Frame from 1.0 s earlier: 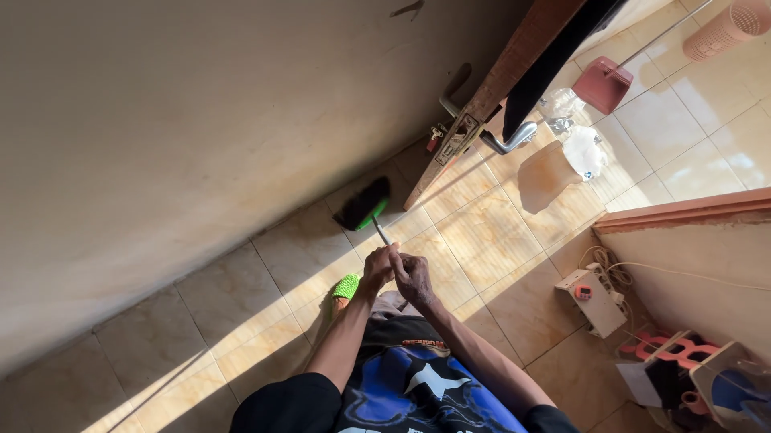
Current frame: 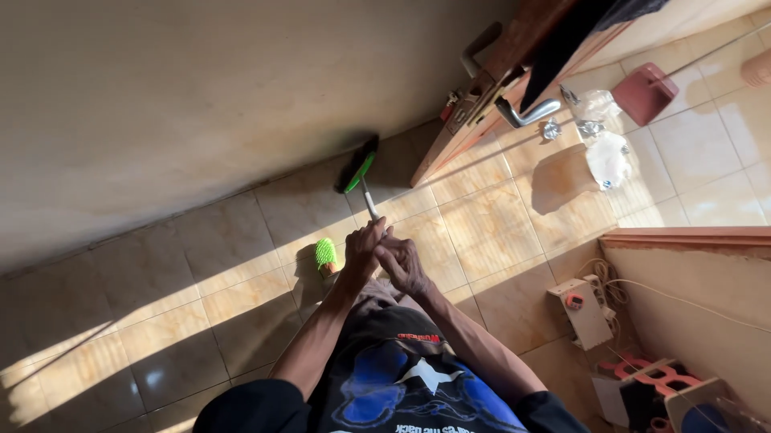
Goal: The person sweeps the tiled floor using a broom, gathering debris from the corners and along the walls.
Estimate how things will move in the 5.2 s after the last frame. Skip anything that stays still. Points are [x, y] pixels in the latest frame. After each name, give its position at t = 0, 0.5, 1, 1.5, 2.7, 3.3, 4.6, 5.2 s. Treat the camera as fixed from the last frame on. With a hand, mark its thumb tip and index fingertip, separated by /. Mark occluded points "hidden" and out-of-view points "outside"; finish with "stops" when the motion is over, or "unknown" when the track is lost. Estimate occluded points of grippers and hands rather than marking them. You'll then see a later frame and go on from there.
green broom with black bristles: [365, 189] [370, 199] [322, 196] [292, 172] [303, 184] [312, 186] [339, 208] [321, 212]
left hand: [389, 232]/[383, 218] [385, 244]/[380, 230] [339, 242]/[339, 227] [323, 231]/[316, 216] [325, 237]/[323, 221] [323, 239]/[322, 229] [328, 249]/[328, 236] [323, 251]/[323, 236]
right hand: [379, 246]/[391, 261] [358, 254]/[368, 266] [314, 244]/[320, 256] [281, 239]/[288, 255] [292, 238]/[298, 250] [289, 246]/[295, 258] [275, 250]/[281, 260] [278, 246]/[279, 252]

